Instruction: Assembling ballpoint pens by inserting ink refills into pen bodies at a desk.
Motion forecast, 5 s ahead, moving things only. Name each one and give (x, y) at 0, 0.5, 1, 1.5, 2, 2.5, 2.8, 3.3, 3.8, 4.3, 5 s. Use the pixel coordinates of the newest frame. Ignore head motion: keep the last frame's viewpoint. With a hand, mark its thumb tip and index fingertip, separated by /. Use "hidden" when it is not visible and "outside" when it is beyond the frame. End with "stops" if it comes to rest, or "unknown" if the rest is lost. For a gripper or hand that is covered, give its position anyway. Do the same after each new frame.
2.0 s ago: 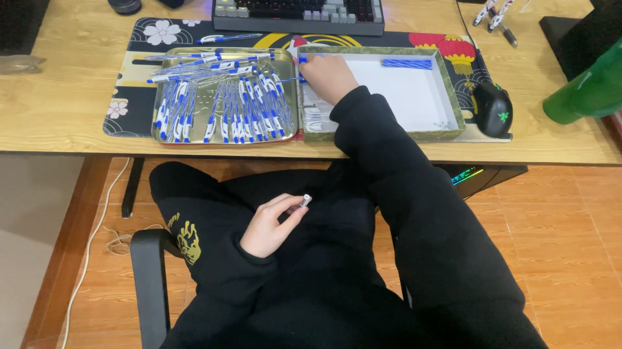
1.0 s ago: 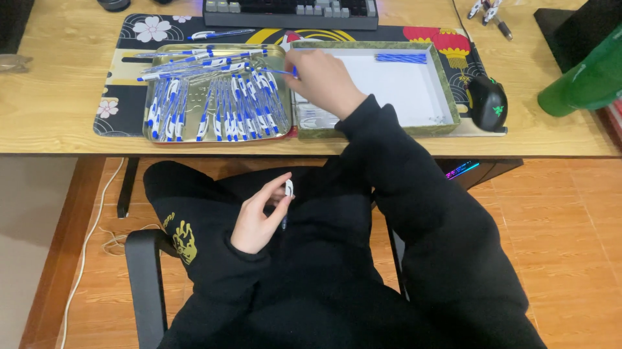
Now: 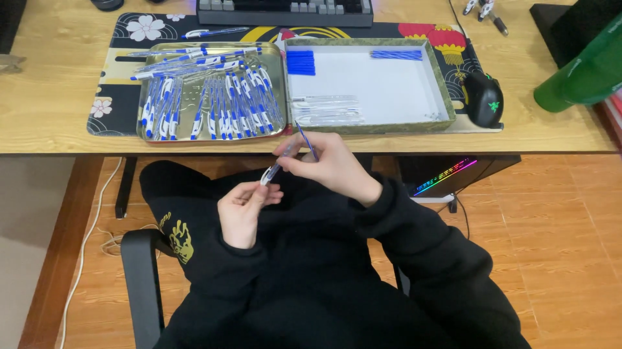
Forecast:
thin blue ink refill: (307, 142) (296, 104) (367, 26) (349, 76) (336, 97) (313, 132) (313, 130) (407, 67) (435, 93) (412, 95) (349, 74)
clear pen barrel with white clip: (279, 163) (265, 118) (314, 48) (331, 93) (327, 114) hidden hidden hidden hidden hidden hidden
blue ink refill: hidden (272, 175) (271, 162) (265, 162) (264, 161) (282, 165) (285, 169) (282, 165) (282, 163) (287, 165) (343, 74)
left hand: (265, 185)/(268, 183) (276, 192)/(279, 191) (277, 190)/(279, 191) (272, 188)/(274, 189) (270, 188)/(274, 187) (282, 193)/(283, 192) (283, 194)/(284, 193) (281, 193)/(283, 193) (281, 192)/(282, 193) (283, 194)/(286, 195) (287, 197)/(293, 190)
right hand: (279, 162)/(276, 153) (258, 118)/(256, 105) (331, 51)/(303, 40) (336, 91)/(338, 92) (331, 111)/(329, 108) (288, 143)/(279, 121) (288, 144)/(282, 133) (392, 84)/(393, 87) (438, 108)/(437, 110) (402, 100)/(399, 99) (351, 73)/(351, 77)

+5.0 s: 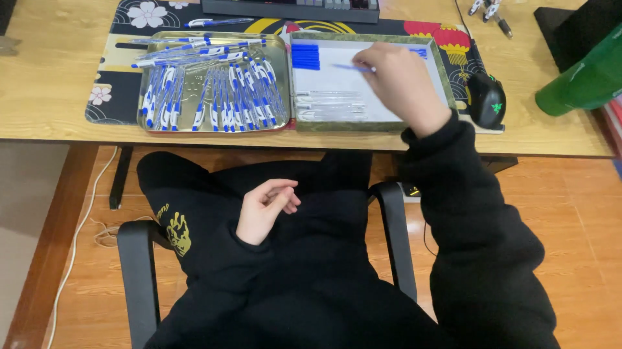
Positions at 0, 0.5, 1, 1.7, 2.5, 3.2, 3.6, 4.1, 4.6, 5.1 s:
thin blue ink refill: (358, 68) (392, 56) (419, 46) (473, 67) (476, 66) (461, 155) (331, 205) (326, 214) (326, 196) (322, 178)
blue ink refill: (352, 68) (391, 54) (398, 56) hidden hidden hidden hidden hidden hidden hidden
clear pen barrel with white clip: hidden hidden hidden hidden (166, 81) (209, 145) (282, 192) (283, 190) (280, 196) (295, 196)
left hand: (291, 191)/(297, 184) (289, 187)/(298, 189) (288, 188)/(298, 189) (268, 161)/(276, 160) (181, 101)/(178, 100) (214, 143)/(207, 139) (292, 193)/(288, 183) (290, 194)/(289, 181) (296, 201)/(290, 188) (303, 201)/(296, 193)
right hand: (361, 67)/(359, 72) (403, 60)/(402, 53) (422, 50)/(425, 44) (472, 68)/(479, 78) (474, 68)/(478, 81) (476, 134)/(433, 147) (307, 191)/(300, 188) (301, 199)/(289, 196) (301, 195)/(293, 194) (311, 186)/(301, 180)

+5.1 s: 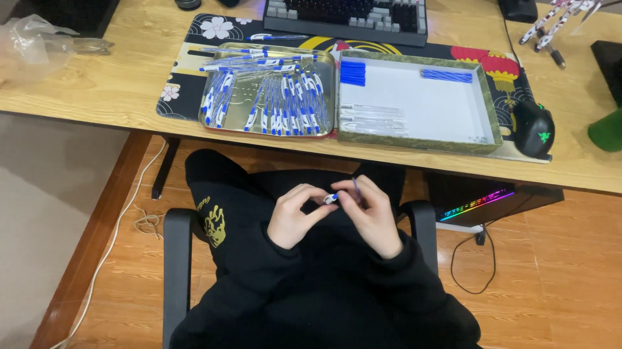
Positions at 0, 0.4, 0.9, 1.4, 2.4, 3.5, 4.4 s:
thin blue ink refill: (356, 186) (351, 201) (377, 195) (400, 189) (403, 65) hidden (342, 62)
clear pen barrel with white clip: (328, 200) (325, 200) (336, 204) (331, 214) (319, 195) (322, 203) (321, 204)
blue pen plunger: (334, 197) (331, 196) (340, 200) (359, 184) (370, 77) (374, 71) (350, 68)
left hand: (334, 206)/(329, 198) (331, 205)/(326, 200) (338, 212)/(339, 206) (332, 210)/(344, 190) (321, 195)/(320, 175) (326, 201)/(329, 194) (320, 197)/(322, 190)
right hand: (344, 192)/(335, 185) (331, 200)/(327, 192) (343, 194)/(339, 190) (373, 182)/(369, 177) (379, 79)/(380, 81) (372, 74)/(374, 68) (350, 71)/(353, 62)

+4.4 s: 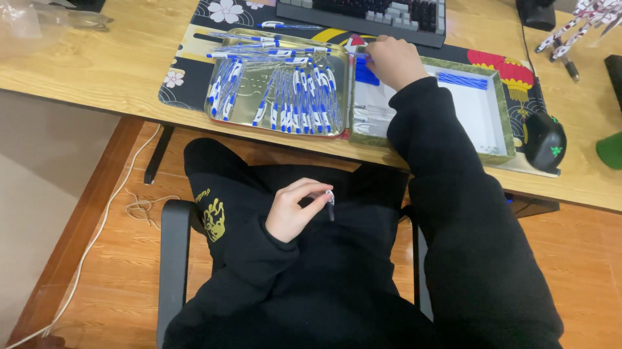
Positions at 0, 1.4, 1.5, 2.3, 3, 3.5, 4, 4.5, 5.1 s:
thin blue ink refill: (358, 53) (512, 42) (498, 40) (392, 106) (490, 99) (490, 118) (365, 162) (424, 85) (453, 80)
clear pen barrel with white clip: (330, 204) (419, 67) (431, 59) (384, 118) hidden hidden hidden hidden hidden
blue ink refill: hidden (324, 160) (324, 160) (326, 160) (330, 161) (327, 159) (323, 162) (430, 85) (449, 78)
left hand: (329, 196)/(332, 189) (314, 186)/(321, 180) (314, 185)/(321, 180) (313, 183)/(320, 179) (317, 186)/(322, 181) (313, 183)/(319, 179) (315, 184)/(321, 182) (317, 186)/(328, 186) (317, 184)/(327, 185)
right hand: (365, 64)/(369, 54) (450, 37)/(438, 33) (443, 40)/(434, 41) (371, 118)/(360, 114) (482, 118)/(484, 122) (488, 134)/(491, 134) (356, 157)/(342, 148) (415, 91)/(411, 80) (460, 84)/(463, 85)

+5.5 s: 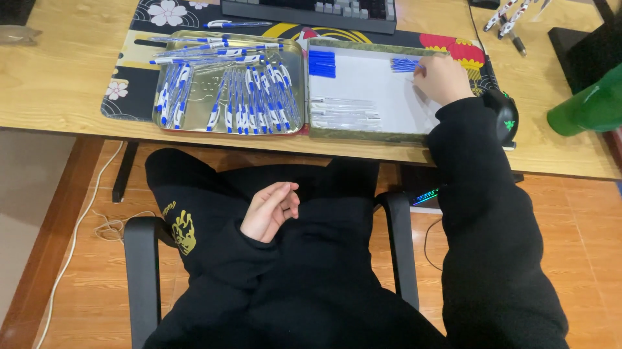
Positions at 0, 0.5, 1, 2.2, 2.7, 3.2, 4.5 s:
thin blue ink refill: (418, 62) (429, 53) (442, 126) (357, 181) (316, 211) (332, 194) (397, 166)
clear pen barrel with white clip: hidden hidden (181, 90) (301, 208) (284, 185) (296, 199) (312, 202)
blue pen plunger: hidden hidden hidden (285, 181) (264, 171) (288, 182) (345, 170)
left hand: (286, 188)/(298, 187) (267, 174)/(278, 170) (195, 107)/(191, 108) (298, 197)/(297, 176) (282, 183)/(279, 168) (301, 199)/(297, 185) (312, 208)/(313, 200)
right hand: (416, 71)/(418, 74) (428, 62)/(419, 64) (438, 117)/(413, 124) (347, 174)/(330, 179) (302, 204)/(290, 193) (321, 190)/(308, 192) (357, 164)/(359, 159)

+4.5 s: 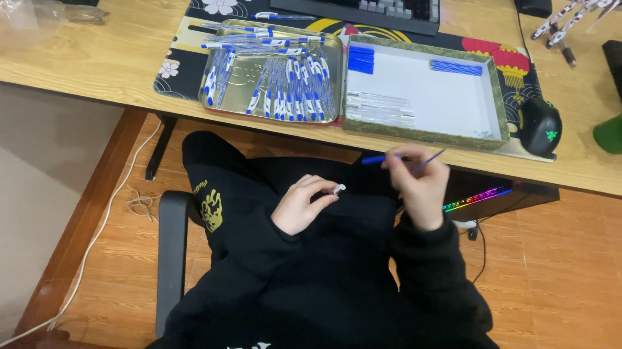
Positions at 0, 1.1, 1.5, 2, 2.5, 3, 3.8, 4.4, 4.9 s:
thin blue ink refill: (428, 161) (353, 51) (361, 98) (371, 154) (467, 56) (390, 102) (420, 104) (445, 118) (426, 80)
clear pen barrel with white clip: (337, 190) (334, 188) (321, 188) (333, 160) (428, 51) (379, 110) hidden hidden hidden
blue pen plunger: (374, 160) (362, 58) hidden hidden hidden hidden hidden hidden hidden
blue ink refill: hidden hidden hidden hidden (328, 156) (324, 148) (334, 156) (357, 149) (425, 81)
left hand: (337, 196)/(338, 188) (334, 195)/(337, 186) (319, 182)/(321, 159) (309, 171)/(316, 164) (315, 178)/(324, 176) (311, 173)/(320, 172) (317, 177)/(323, 176) (334, 170)/(340, 169) (333, 178)/(343, 177)
right hand: (387, 155)/(389, 151) (361, 69)/(367, 68) (345, 105)/(348, 112) (336, 166)/(333, 158) (412, 61)/(417, 59) (382, 116)/(382, 113) (389, 119)/(385, 110) (425, 127)/(418, 117) (427, 83)/(431, 82)

